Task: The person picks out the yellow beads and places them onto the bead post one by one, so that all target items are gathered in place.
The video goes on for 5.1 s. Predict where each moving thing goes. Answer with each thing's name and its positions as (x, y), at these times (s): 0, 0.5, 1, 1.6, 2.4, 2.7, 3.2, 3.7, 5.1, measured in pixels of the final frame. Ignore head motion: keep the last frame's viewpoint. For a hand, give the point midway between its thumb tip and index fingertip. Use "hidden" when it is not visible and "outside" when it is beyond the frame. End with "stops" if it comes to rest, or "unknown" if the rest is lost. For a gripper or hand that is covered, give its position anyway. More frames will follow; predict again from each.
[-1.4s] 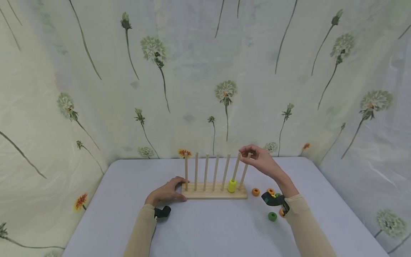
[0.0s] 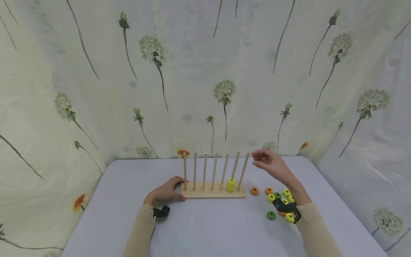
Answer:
yellow bead: (291, 199) (291, 199) (291, 199) (291, 199) (291, 199) (291, 199) (292, 199) (293, 196) (276, 162)
right hand: (259, 158) (273, 167) (288, 176) (296, 185) (296, 193) (296, 195) (296, 196) (297, 194) (281, 161)

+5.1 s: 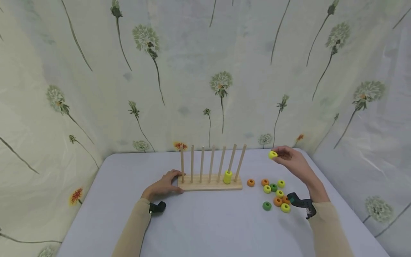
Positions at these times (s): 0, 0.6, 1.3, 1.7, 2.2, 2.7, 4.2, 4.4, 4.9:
yellow bead: (273, 155) (257, 144) (244, 141) (240, 142) (237, 142) (235, 145) (229, 170) stops
right hand: (278, 154) (263, 144) (250, 141) (246, 142) (242, 143) (242, 145) (242, 146) (243, 146) (251, 147)

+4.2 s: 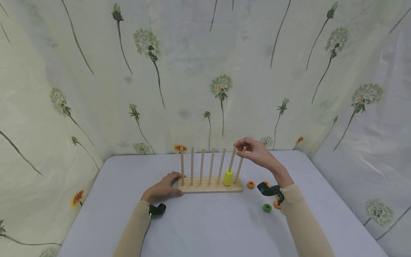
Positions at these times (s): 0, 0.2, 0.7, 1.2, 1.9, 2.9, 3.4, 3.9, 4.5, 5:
right hand: (242, 149) (243, 148) (251, 149) (264, 156) (282, 166) (286, 177) (285, 181) stops

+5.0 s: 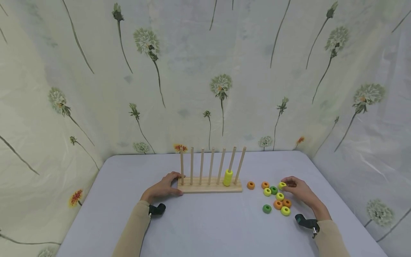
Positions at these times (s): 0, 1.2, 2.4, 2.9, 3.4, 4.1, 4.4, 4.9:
yellow bead: (282, 186) (281, 176) (264, 154) (255, 147) (247, 145) (239, 146) (238, 146) (235, 147)
right hand: (286, 183) (285, 173) (269, 153) (261, 147) (253, 145) (245, 145) (244, 145) (242, 146)

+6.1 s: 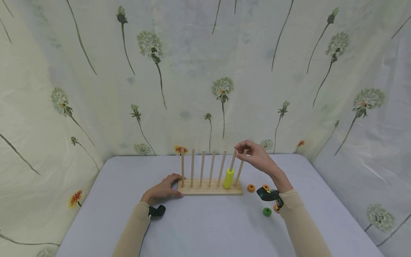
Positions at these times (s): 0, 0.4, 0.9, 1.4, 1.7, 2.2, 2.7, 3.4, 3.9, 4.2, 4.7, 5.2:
right hand: (243, 151) (248, 150) (257, 154) (270, 167) (279, 173) (288, 185) (287, 193) (285, 196) (284, 196) (284, 196) (284, 194) (286, 192)

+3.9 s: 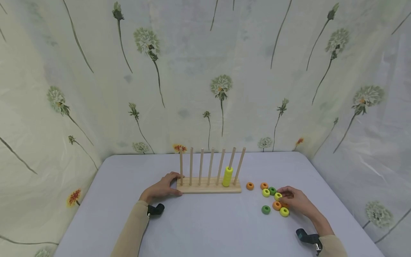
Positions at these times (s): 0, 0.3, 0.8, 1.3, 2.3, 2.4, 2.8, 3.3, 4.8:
yellow bead: (278, 196) (278, 196) (279, 195) (280, 193) (279, 183) (278, 181) (272, 173) (266, 163) (243, 145)
right hand: (283, 194) (283, 194) (283, 192) (285, 190) (283, 179) (283, 178) (278, 171) (272, 161) (250, 144)

